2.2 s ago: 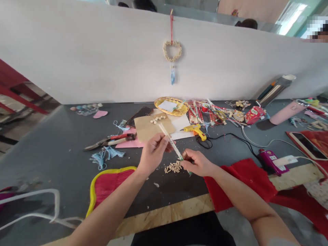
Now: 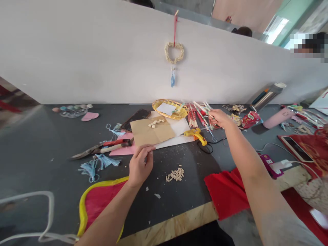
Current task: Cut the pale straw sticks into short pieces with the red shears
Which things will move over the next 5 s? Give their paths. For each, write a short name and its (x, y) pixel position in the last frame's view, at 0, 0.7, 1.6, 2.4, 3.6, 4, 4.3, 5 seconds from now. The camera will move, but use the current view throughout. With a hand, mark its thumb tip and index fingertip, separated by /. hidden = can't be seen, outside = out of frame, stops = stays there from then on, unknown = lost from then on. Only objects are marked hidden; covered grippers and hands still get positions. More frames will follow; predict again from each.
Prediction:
clear plastic stick wrapper: (208, 111) (176, 168) (183, 176) (187, 170) (210, 110) (202, 105) hidden hidden
long pale stick: hidden (171, 162) (178, 170) (181, 164) (157, 159) (155, 160) (156, 157) (162, 159)
long pale stick: hidden (172, 166) (182, 175) (184, 168) (159, 160) (156, 160) (157, 155) (165, 155)
left hand: (151, 152)/(156, 149) (165, 148)/(169, 148) (169, 152)/(173, 151) (161, 151)/(162, 153) (149, 146)/(147, 145) (145, 147)/(142, 144) (145, 147)/(141, 145) (155, 150)/(151, 146)
right hand: (206, 114)/(208, 118) (190, 183)/(190, 182) (199, 193)/(196, 192) (204, 191)/(204, 192) (212, 125)/(212, 126) (207, 111)/(206, 111) (195, 129)/(193, 126) (180, 170)/(178, 172)

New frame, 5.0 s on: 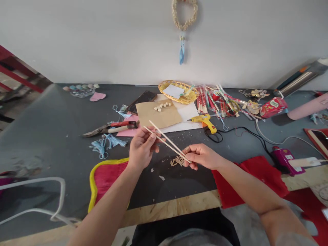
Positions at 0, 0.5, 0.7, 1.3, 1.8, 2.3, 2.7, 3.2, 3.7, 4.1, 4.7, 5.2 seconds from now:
long pale stick: (166, 143) (157, 158) (156, 159) (146, 147) (160, 163) (166, 169) (166, 169) (166, 168) (168, 169) (171, 168) (167, 170) (167, 171)
long pale stick: (168, 139) (205, 103) (220, 104) (220, 114) stops
left hand: (158, 133)/(154, 129) (156, 135)/(157, 128) (158, 136)/(160, 129) (148, 131)/(147, 119) (174, 144)/(176, 136) (181, 152)/(186, 146) (180, 154)/(186, 149) (181, 154)/(186, 149) (184, 152)/(187, 148) (189, 146)/(186, 149) (187, 149)/(183, 154) (188, 151)/(185, 154)
right hand: (185, 156)/(182, 158) (213, 127)/(212, 125) (228, 121)/(227, 118) (215, 125)/(212, 124) (187, 152)/(184, 154) (185, 145)/(187, 145) (185, 148)/(185, 145) (185, 148)/(185, 146) (187, 146)/(186, 144) (187, 145)/(186, 144) (186, 150)/(185, 149) (186, 148)/(186, 149)

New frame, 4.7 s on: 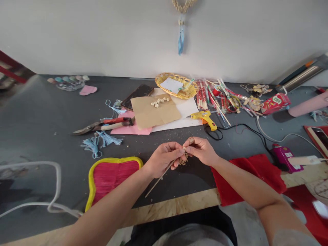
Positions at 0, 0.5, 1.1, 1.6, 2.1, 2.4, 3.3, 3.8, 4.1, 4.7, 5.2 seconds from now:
red-handled shears: (102, 126) (102, 126) (102, 126) (102, 126) (102, 126) (102, 126) (102, 126) (102, 126) (99, 127) (75, 66) (198, 137)
long pale stick: (165, 172) (165, 172) (165, 173) (161, 170) (162, 167) (162, 168) (161, 168) (158, 169) (156, 173) (159, 168) (159, 165)
left hand: (186, 149)/(182, 154) (187, 151)/(184, 153) (185, 150)/(181, 155) (181, 146)/(176, 152) (178, 141)/(174, 147) (179, 142)/(174, 147) (178, 142)/(174, 147) (175, 140)/(172, 145) (170, 138)/(172, 136) (174, 140)/(170, 145) (170, 140)/(168, 144)
right hand: (185, 149)/(184, 149) (185, 148)/(185, 148) (185, 148)/(185, 148) (187, 145)/(183, 146) (228, 118)/(224, 117) (229, 118)/(226, 117) (226, 116)/(223, 114) (120, 128)/(122, 129) (111, 132)/(109, 125) (97, 98)/(115, 101) (207, 150)/(197, 142)

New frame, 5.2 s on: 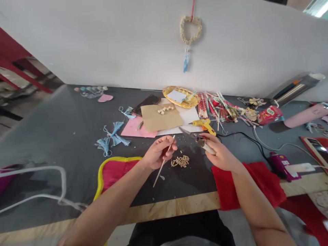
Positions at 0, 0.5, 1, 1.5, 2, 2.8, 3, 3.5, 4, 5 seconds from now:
red-handled shears: (199, 139) (193, 147) (193, 148) (194, 150) (193, 147) (190, 152) (196, 145) (198, 140) (231, 155) hidden
left hand: (174, 140)/(173, 144) (173, 138)/(171, 143) (177, 141)/(174, 146) (180, 145)/(177, 150) (180, 144)/(177, 148) (183, 150)/(181, 157) (183, 152)/(180, 160) (179, 146)/(177, 151) (179, 144)/(177, 148) (173, 142)/(173, 147)
right hand: (207, 152)/(198, 145) (201, 160)/(191, 149) (200, 161)/(191, 150) (196, 161)/(191, 145) (201, 155)/(192, 142) (198, 157)/(191, 146) (198, 152)/(194, 141) (198, 150)/(199, 135) (231, 163)/(228, 149) (162, 112)/(163, 111)

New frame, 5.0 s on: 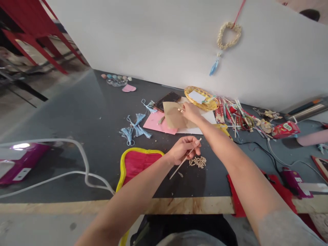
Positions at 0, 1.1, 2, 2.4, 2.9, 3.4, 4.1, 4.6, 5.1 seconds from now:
long pale stick: (186, 159) (187, 163) (193, 168) (193, 169) (194, 169) (195, 168) (195, 168) (194, 166) (192, 165)
small pale wooden bead: (181, 110) (214, 154) (211, 156) (211, 158) (212, 158) (213, 158) (213, 158) (212, 157) (209, 153)
left hand: (201, 141)/(198, 146) (208, 147)/(206, 147) (216, 157)/(209, 159) (215, 159)/(210, 162) (215, 159)/(209, 163) (217, 159)/(210, 163) (215, 159)/(209, 163) (214, 159)/(207, 163) (211, 155)/(205, 159)
right hand: (183, 110)/(182, 109) (214, 153)/(214, 151) (214, 156)/(212, 156) (214, 158)/(212, 159) (214, 159)/(211, 158) (215, 159)/(212, 159) (215, 158)/(212, 158) (215, 158)/(212, 158) (212, 155)/(208, 155)

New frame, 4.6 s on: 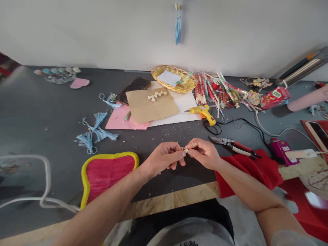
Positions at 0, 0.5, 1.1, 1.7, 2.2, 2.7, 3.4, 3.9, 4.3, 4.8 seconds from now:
red-handled shears: (233, 146) (233, 146) (233, 146) (224, 130) (194, 133) (192, 138) (190, 137) (190, 139) (191, 140) (191, 142)
long pale stick: (163, 166) (163, 163) (159, 163) (157, 160) (152, 153) (154, 151) (153, 151) (153, 155) (154, 157) (154, 164)
left hand: (188, 153)/(181, 158) (184, 148)/(178, 154) (180, 143)/(173, 149) (174, 136)/(170, 142) (162, 129)/(162, 136) (162, 129)/(161, 136) (162, 129)/(161, 135) (169, 134)/(163, 141) (173, 140)/(169, 147) (172, 142)/(171, 148)
right hand: (188, 151)/(186, 151) (188, 147)/(183, 147) (236, 150)/(236, 149) (224, 151)/(221, 142) (204, 145)/(193, 137) (201, 147)/(193, 142) (199, 147)/(189, 140) (199, 148)/(190, 142) (196, 149)/(188, 133) (197, 149)/(187, 134)

